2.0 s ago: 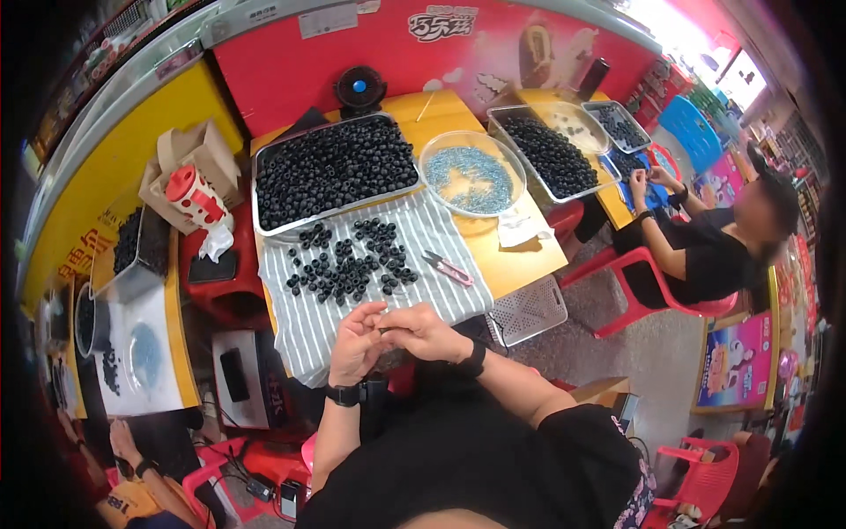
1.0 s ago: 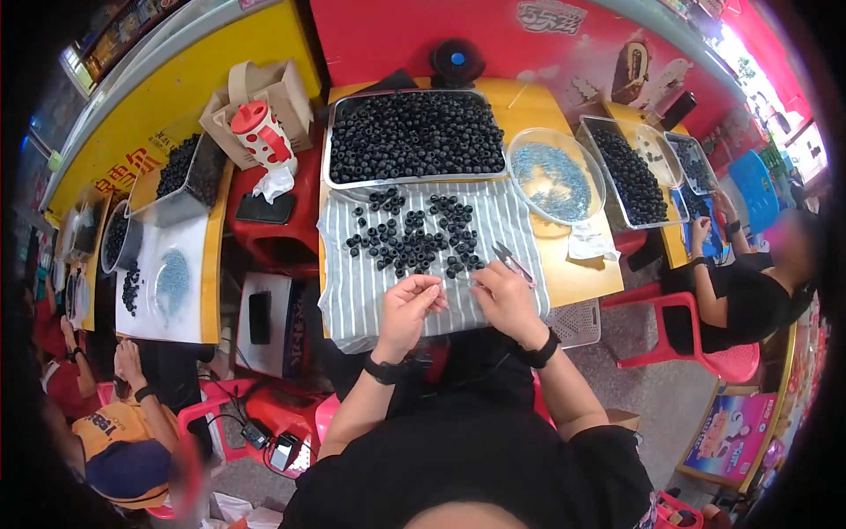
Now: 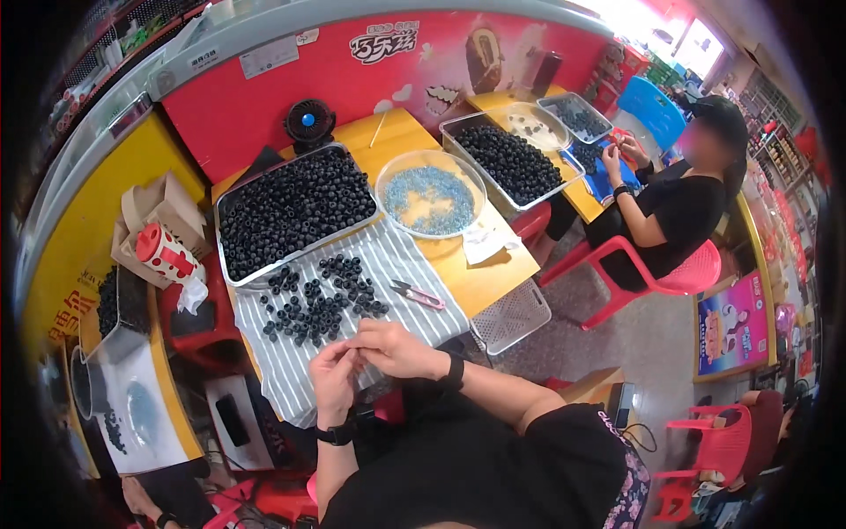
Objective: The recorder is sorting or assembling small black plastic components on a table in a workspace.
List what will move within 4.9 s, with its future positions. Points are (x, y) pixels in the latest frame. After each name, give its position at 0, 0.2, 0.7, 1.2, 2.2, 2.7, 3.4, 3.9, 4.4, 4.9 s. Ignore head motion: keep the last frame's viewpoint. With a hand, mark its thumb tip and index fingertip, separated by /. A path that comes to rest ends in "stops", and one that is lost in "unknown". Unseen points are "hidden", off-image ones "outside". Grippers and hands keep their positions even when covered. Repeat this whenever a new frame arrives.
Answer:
right hand: (365, 350)/(350, 344) (371, 350)/(358, 345) (375, 350)/(365, 348) (374, 352)/(369, 349) (391, 326)/(386, 324) (372, 346)/(374, 343) (370, 353)/(370, 350) (394, 328)/(388, 325) (388, 338)/(388, 334) (377, 348)/(377, 346)

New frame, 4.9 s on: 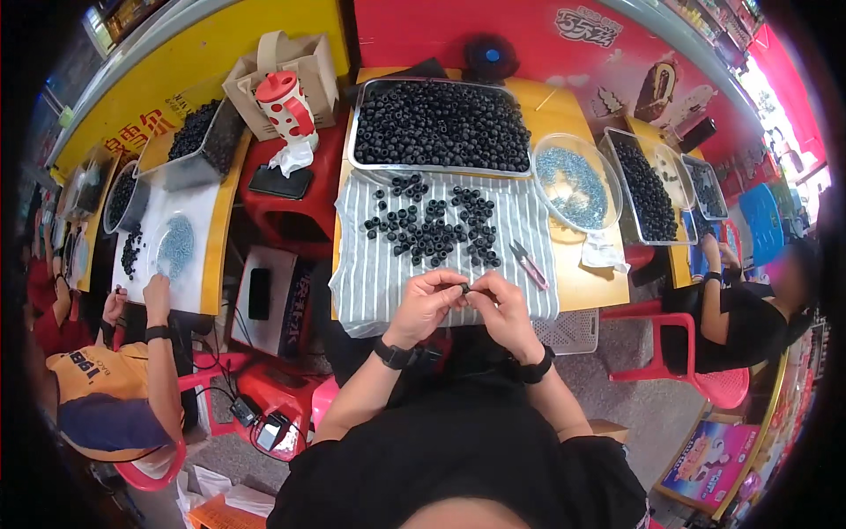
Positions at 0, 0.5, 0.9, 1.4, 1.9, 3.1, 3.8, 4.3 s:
right hand: (473, 294)/(474, 293) (472, 295)/(474, 295) (470, 296)/(466, 283) (456, 298)/(452, 286) (646, 209)/(654, 202) (477, 294)/(471, 288) (487, 289)/(489, 288) (573, 203)/(571, 187)

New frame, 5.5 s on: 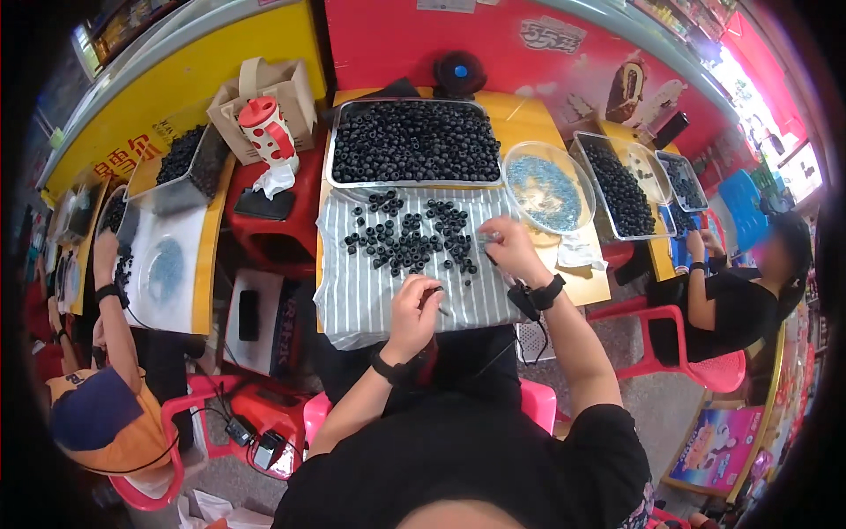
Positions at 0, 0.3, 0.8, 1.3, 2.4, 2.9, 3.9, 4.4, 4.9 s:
small black plastic wheel: (468, 282) (468, 282) (468, 282) (468, 282) (468, 282) (468, 282) (468, 282) (454, 290) (453, 292)
right hand: (493, 242)/(484, 232) (503, 247)/(497, 243) (488, 255)/(484, 252) (494, 251)/(488, 245) (497, 289)/(494, 283) (481, 292)/(479, 286) (499, 277)/(499, 271) (457, 297)/(461, 290) (457, 299)/(455, 290)

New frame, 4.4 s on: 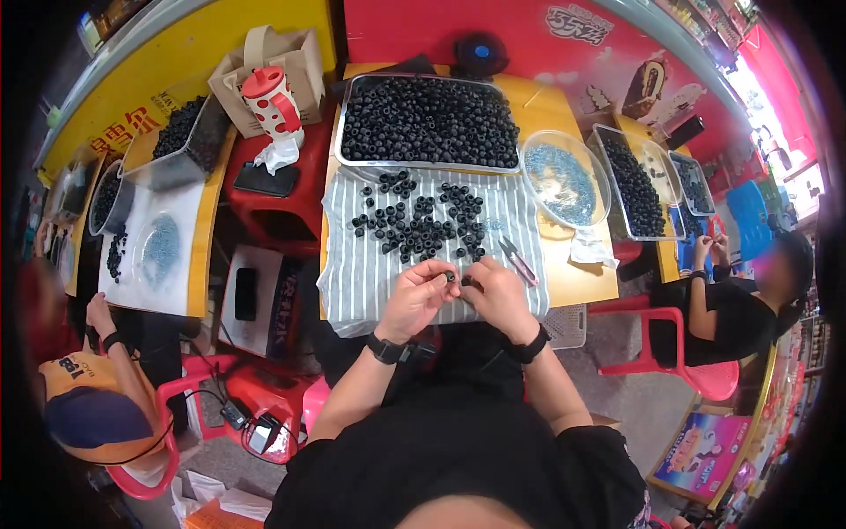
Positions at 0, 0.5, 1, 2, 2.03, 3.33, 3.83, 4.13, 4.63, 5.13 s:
small black plastic wheel: hidden hidden hidden hidden hidden (488, 257) (471, 273) (460, 282) (460, 267) (468, 287)
left hand: (441, 278)/(452, 268) (442, 278)/(452, 268) (447, 284)/(457, 273) (452, 288)/(464, 265) (452, 286)/(465, 263) (452, 280)/(463, 269) (453, 287)/(462, 277) (451, 282)/(462, 276) (450, 277)/(459, 268) (464, 288)/(469, 285)
right hand: (468, 287)/(472, 280) (467, 289)/(466, 280) (460, 292)/(465, 286) (486, 289)/(490, 277) (500, 281)/(504, 269) (489, 262)/(494, 258) (469, 296)/(462, 293) (503, 254)/(502, 247) (482, 277)/(484, 268) (474, 295)/(473, 289)

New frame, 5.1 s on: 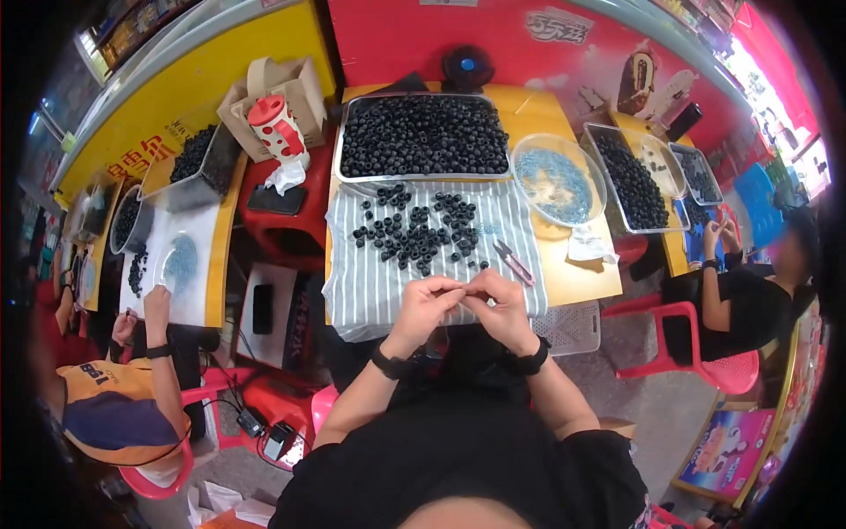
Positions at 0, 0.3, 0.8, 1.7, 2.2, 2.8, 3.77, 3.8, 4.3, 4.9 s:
small black plastic wheel: hidden hidden hidden hidden hidden (443, 275) (450, 297) (450, 297) (440, 281) (443, 285)
small black plastic wheel: hidden hidden hidden (483, 265) (483, 265) (483, 265) (483, 265) (483, 265) (468, 274) (447, 286)
left hand: (460, 291)/(466, 287) (461, 292)/(466, 292) (466, 285)/(469, 294) (433, 277)/(437, 272) (430, 277)/(432, 273) (436, 281)/(439, 267) (442, 299)/(449, 292) (440, 299)/(448, 291) (433, 282)/(441, 275) (434, 284)/(443, 275)
right hand: (470, 296)/(467, 291) (473, 298)/(470, 295) (477, 297)/(478, 295) (491, 295)/(490, 294) (493, 296)/(491, 297) (477, 293)/(477, 290) (456, 302)/(458, 300) (457, 302)/(459, 300) (477, 265)/(478, 267) (448, 295)/(452, 287)

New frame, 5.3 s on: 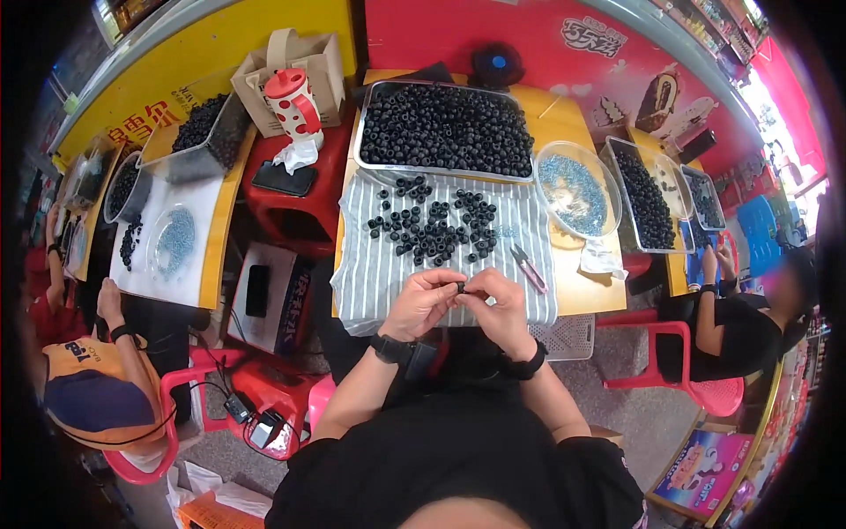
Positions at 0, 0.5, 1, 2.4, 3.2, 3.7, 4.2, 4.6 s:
right hand: (462, 296)/(467, 290) (462, 311)/(456, 293) (571, 254)/(575, 245) (496, 286)/(499, 277) (462, 301)/(468, 299) (503, 254)/(502, 250) (482, 285)/(481, 276) (469, 294)/(465, 286)

